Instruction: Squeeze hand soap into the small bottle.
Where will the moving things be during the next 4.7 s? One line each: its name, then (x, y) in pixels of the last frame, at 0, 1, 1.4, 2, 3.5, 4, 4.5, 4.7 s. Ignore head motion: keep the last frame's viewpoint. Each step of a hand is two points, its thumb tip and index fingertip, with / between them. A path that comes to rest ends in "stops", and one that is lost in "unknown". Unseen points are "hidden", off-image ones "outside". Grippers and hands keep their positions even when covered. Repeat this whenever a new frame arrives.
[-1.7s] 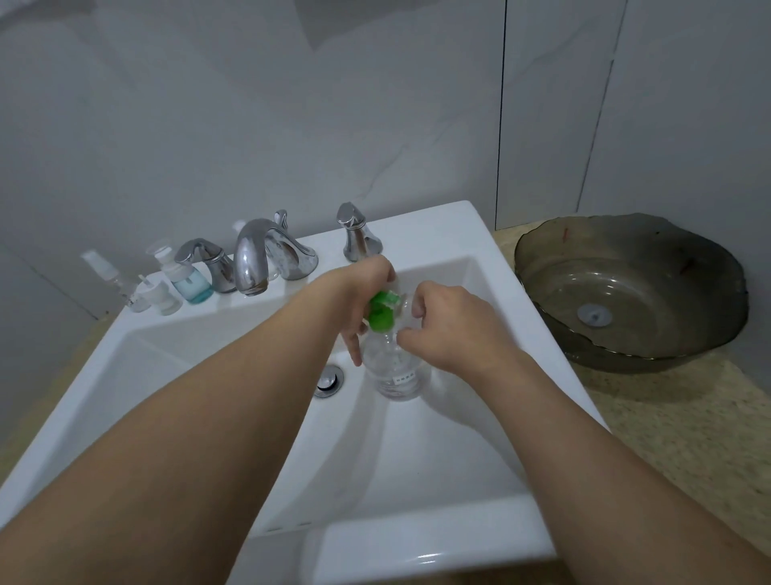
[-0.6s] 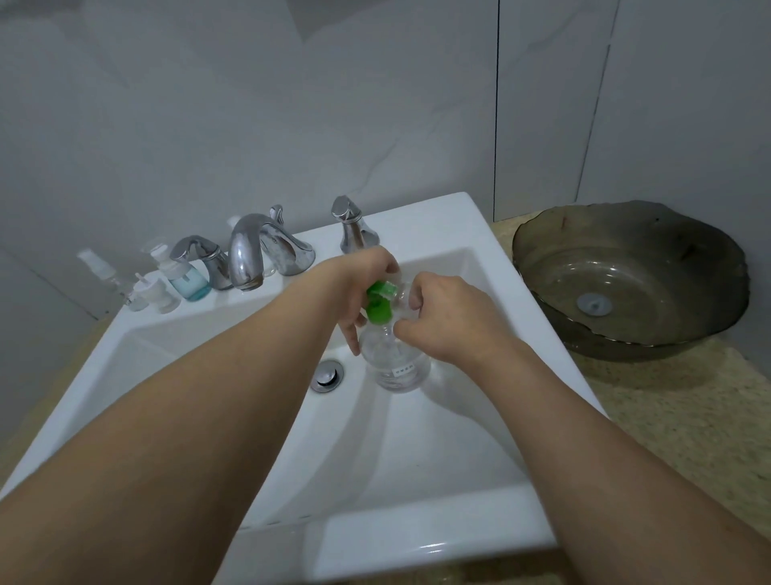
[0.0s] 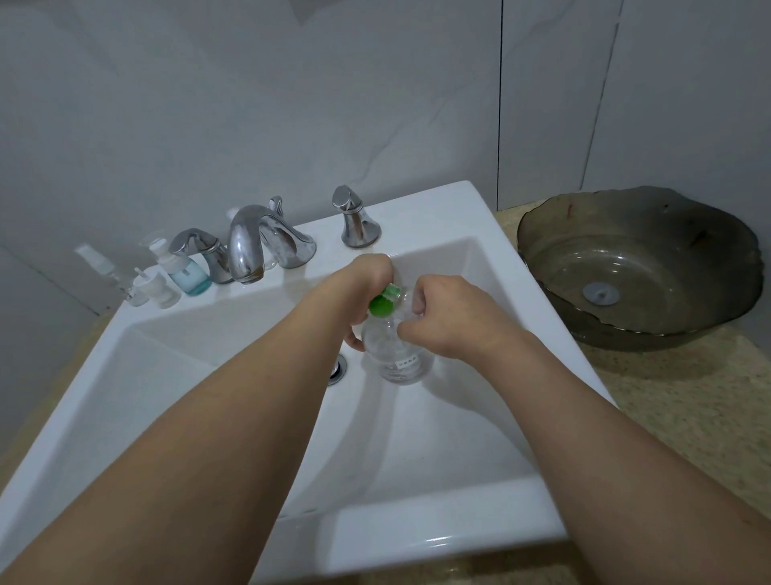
left hand: (385, 295)/(397, 303) (384, 290)/(394, 300) (395, 269)/(387, 290) (386, 286)/(395, 296) (387, 285)/(397, 302) (397, 266)/(388, 291) (387, 290)/(399, 305) (396, 278)/(395, 300)

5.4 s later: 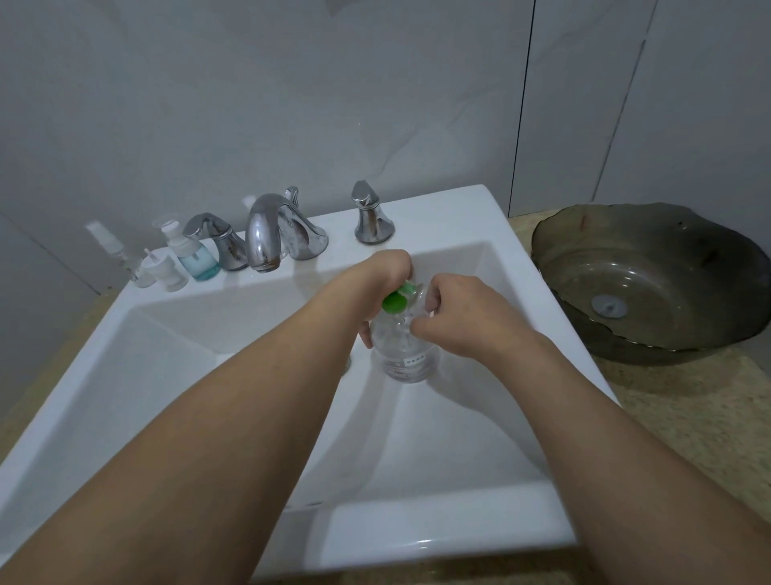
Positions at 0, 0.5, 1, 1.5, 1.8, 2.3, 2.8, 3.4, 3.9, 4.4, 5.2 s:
left hand: (403, 284)/(407, 300) (408, 269)/(398, 288) (409, 270)/(402, 290) (404, 287)/(408, 303) (406, 269)/(399, 288) (411, 280)/(406, 294) (414, 262)/(394, 279) (413, 264)/(399, 286) (405, 286)/(408, 304) (411, 270)/(400, 293) (407, 270)/(393, 289)
right hand: (418, 321)/(431, 309) (417, 310)/(430, 295) (415, 315)/(430, 300) (416, 315)/(430, 306) (414, 311)/(431, 296) (416, 318)/(431, 304) (414, 308)/(431, 292) (414, 308)/(430, 291) (415, 316)/(432, 304) (414, 309)/(429, 293) (414, 308)/(429, 294)

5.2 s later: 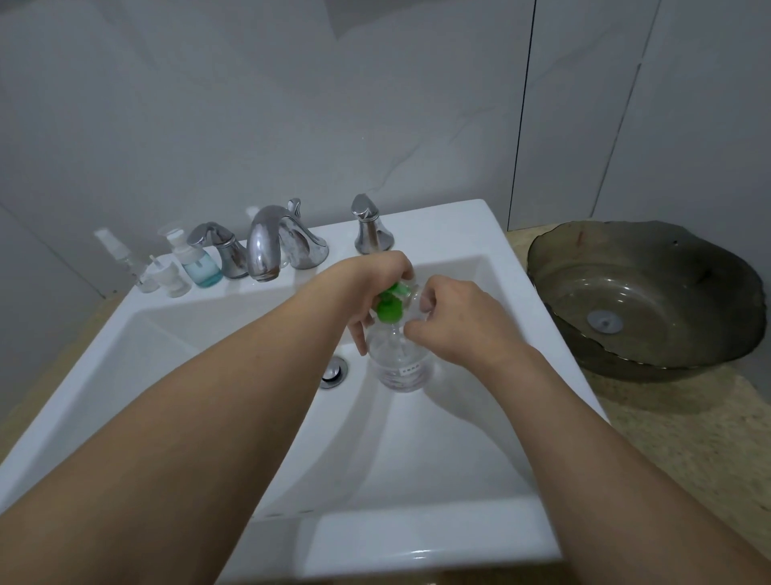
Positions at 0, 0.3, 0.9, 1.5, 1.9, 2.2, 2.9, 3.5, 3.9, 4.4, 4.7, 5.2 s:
left hand: (405, 282)/(391, 301) (399, 302)/(405, 316) (401, 291)/(397, 312) (406, 280)/(394, 302) (392, 302)/(399, 314) (397, 285)/(394, 303) (394, 283)/(399, 302) (383, 295)/(397, 307) (399, 277)/(397, 304) (395, 296)/(395, 319) (403, 276)/(393, 306) (394, 296)/(400, 316)

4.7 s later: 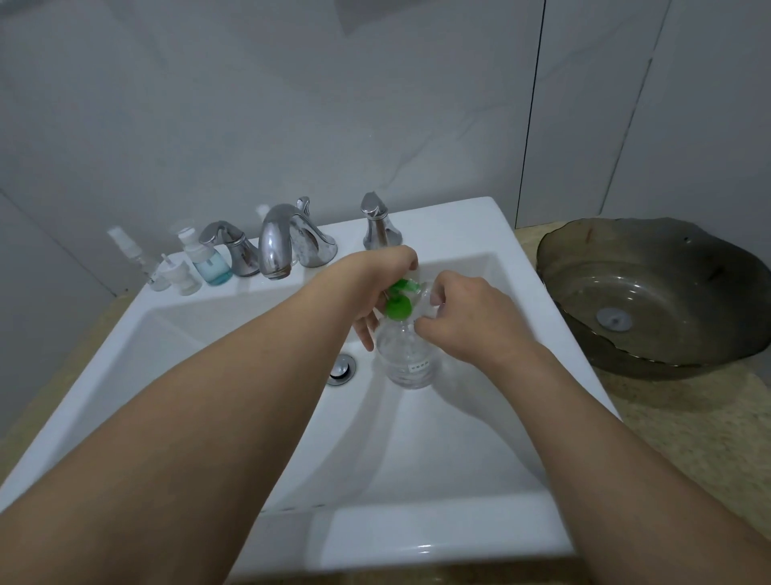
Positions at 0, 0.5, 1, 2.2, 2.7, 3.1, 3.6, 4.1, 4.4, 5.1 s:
left hand: (412, 273)/(401, 304) (403, 294)/(409, 314) (408, 279)/(401, 302) (395, 294)/(405, 312) (401, 286)/(408, 310) (401, 300)/(409, 320) (402, 284)/(403, 305) (404, 287)/(407, 311) (402, 279)/(399, 302) (407, 275)/(402, 296)

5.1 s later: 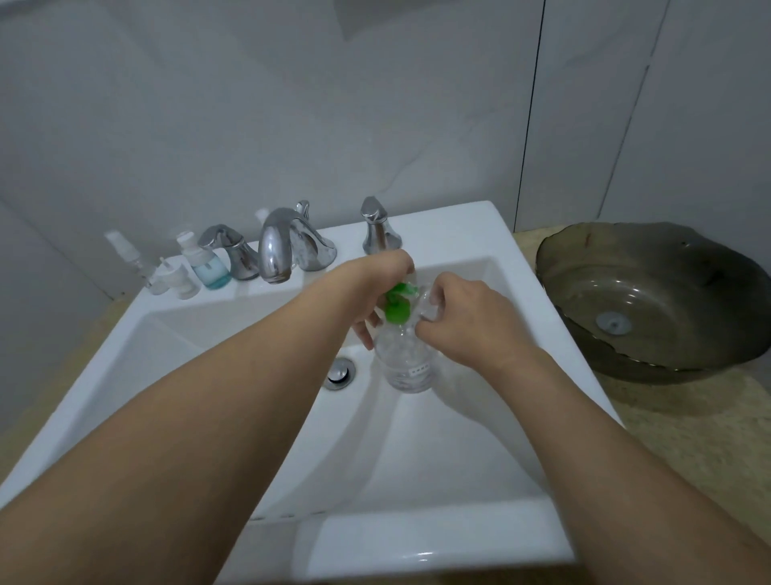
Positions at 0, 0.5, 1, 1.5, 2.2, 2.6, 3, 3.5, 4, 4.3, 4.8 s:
left hand: (406, 278)/(401, 299) (398, 297)/(405, 314) (407, 283)/(398, 298) (400, 298)/(406, 313) (394, 297)/(403, 312) (408, 279)/(407, 298) (395, 290)/(402, 301) (409, 277)/(401, 298) (403, 299)/(410, 319) (407, 279)/(401, 298) (400, 300)/(411, 319)

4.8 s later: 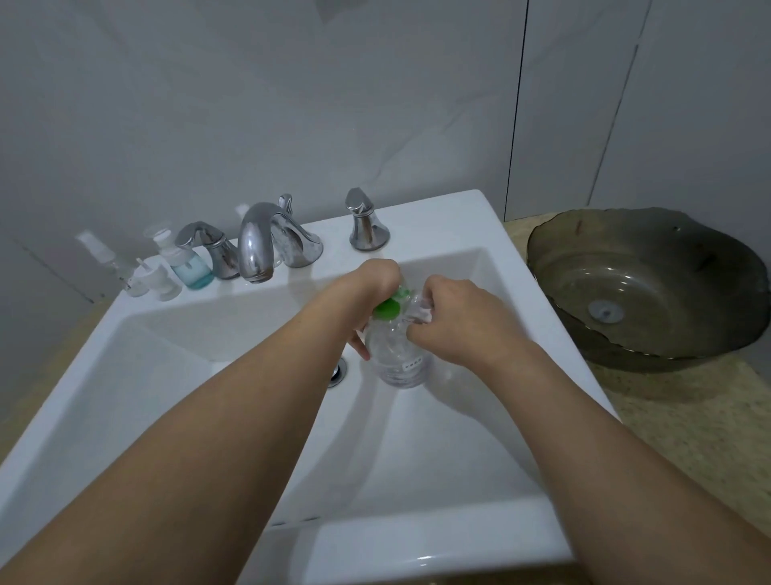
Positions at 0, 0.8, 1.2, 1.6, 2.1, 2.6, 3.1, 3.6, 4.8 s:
left hand: (390, 296)/(402, 314) (389, 297)/(399, 314) (398, 277)/(393, 301) (384, 293)/(393, 308) (386, 283)/(391, 300) (388, 296)/(397, 313) (389, 283)/(397, 306) (397, 280)/(396, 305) (392, 284)/(400, 307)

